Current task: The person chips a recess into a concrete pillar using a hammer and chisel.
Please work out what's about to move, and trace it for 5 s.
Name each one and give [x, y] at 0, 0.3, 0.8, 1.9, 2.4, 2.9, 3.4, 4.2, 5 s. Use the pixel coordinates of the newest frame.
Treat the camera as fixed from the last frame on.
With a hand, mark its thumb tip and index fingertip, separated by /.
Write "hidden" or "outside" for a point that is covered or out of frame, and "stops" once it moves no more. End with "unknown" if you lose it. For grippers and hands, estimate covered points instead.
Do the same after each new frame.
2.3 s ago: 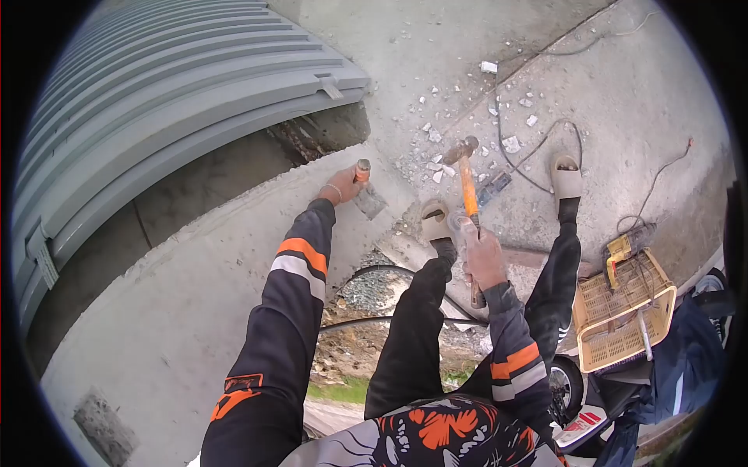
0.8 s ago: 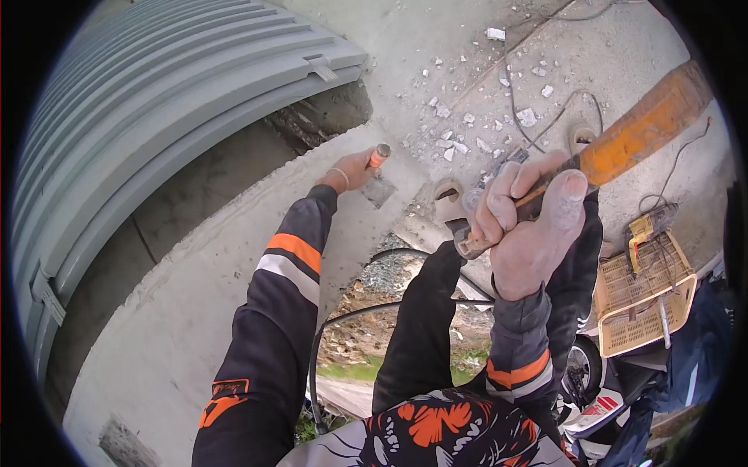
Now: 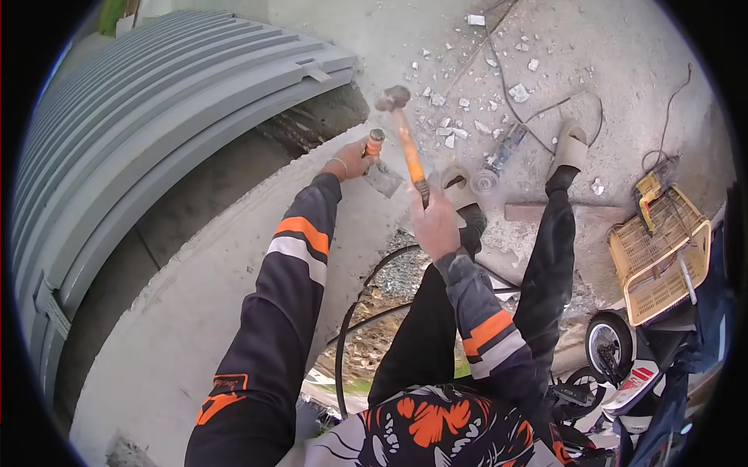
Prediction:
hammer with orange handle: [413, 161] [555, 69] [468, 102] [465, 188] [474, 197] [496, 190] [463, 144] [478, 196] [541, 85]
chisel with orange grip: [373, 147] [369, 148] [370, 154] [376, 160] [371, 162] [367, 162] [367, 164] [380, 139] [385, 139]
left hand: [377, 160]/[373, 144] [375, 160]/[372, 146] [374, 164]/[370, 149] [377, 168]/[379, 153] [373, 171]/[375, 160] [370, 172]/[373, 161] [370, 173]/[374, 164] [385, 151]/[383, 144] [386, 152]/[382, 138]
right hand: [416, 189]/[424, 202] [532, 115]/[499, 165] [465, 154]/[450, 201] [440, 209]/[440, 212] [444, 216]/[441, 210] [445, 219]/[444, 222] [430, 204]/[431, 210] [477, 222]/[477, 242] [524, 130]/[510, 166]

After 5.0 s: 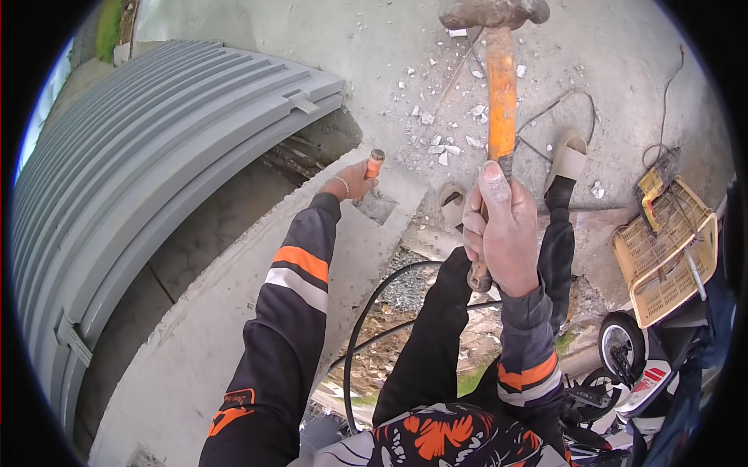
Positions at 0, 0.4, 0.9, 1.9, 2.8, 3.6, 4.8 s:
hammer with orange handle: [501, 117] [441, 193] [503, 229] [522, 233] [455, 200] [401, 202] [497, 170]
chisel with orange grip: [373, 168] [363, 172] [398, 159] [432, 201] [361, 193] [372, 204] [368, 185]
left hand: [374, 181]/[370, 166] [371, 184]/[367, 172] [407, 163]/[400, 154] [436, 206]/[427, 198] [371, 194]/[366, 193] [374, 205]/[363, 206] [379, 187]/[368, 189]
right hand: [482, 172]/[472, 208] [443, 226]/[448, 245] [498, 251]/[502, 272] [519, 258]/[523, 278] [470, 224]/[484, 226] [421, 222]/[435, 212] [513, 202]/[524, 208]

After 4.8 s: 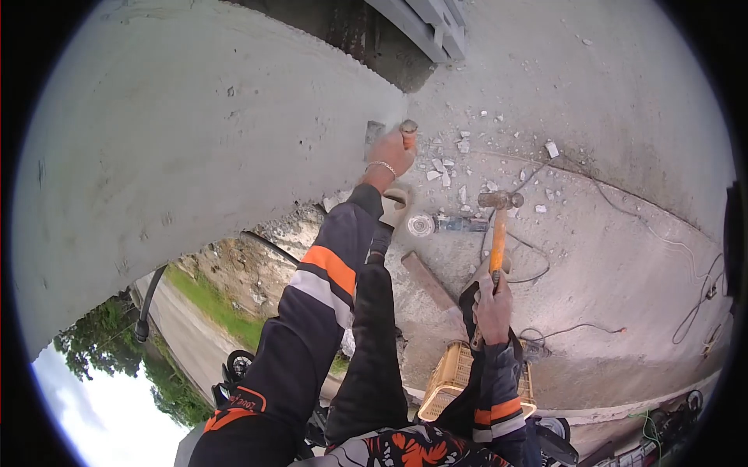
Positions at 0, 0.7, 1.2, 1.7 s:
hammer with orange handle: [498, 248] [471, 131] [470, 122] [482, 138]
chisel with orange grip: [408, 135] [383, 129] [384, 132] [381, 142]
left hand: [413, 147]/[403, 136] [390, 143]/[382, 134] [390, 147]/[385, 137] [390, 148]/[385, 143]
right hand: [485, 274]/[481, 283] [460, 183]/[465, 189] [456, 165]/[460, 177] [473, 179]/[478, 190]

